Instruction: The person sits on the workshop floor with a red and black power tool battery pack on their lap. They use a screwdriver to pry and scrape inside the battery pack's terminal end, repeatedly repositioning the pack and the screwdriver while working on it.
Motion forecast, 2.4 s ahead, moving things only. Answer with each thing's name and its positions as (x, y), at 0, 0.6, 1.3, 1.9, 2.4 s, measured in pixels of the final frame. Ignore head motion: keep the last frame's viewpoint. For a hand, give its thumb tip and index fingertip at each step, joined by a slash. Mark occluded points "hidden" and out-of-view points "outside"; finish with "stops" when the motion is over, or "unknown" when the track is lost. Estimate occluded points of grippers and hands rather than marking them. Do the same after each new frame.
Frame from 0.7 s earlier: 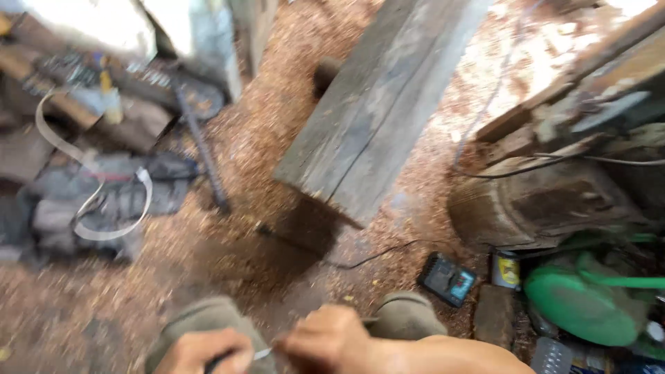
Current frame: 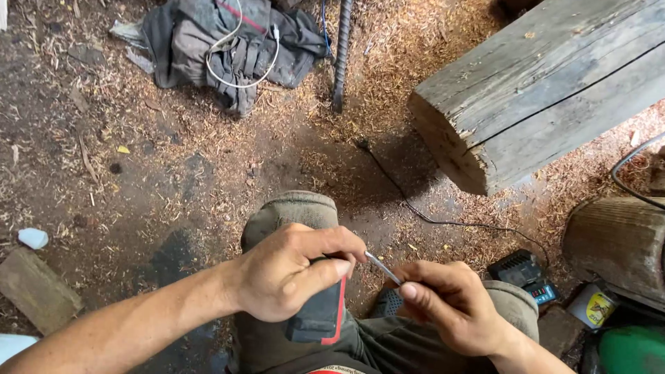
red and black battery pack: (317, 306) (316, 315) (315, 314) (243, 294) (233, 296)
screwdriver with metal shaft: (400, 283) (402, 283) (401, 279) (409, 292) (396, 299)
left hand: (340, 266)/(361, 258) (341, 276)/(366, 260) (341, 273)/(364, 254) (199, 253)/(279, 242) (166, 271)/(258, 251)
right hand: (407, 288)/(395, 294) (407, 285)/(390, 292) (414, 284)/(388, 273) (414, 301)/(404, 285) (403, 309)/(390, 291)

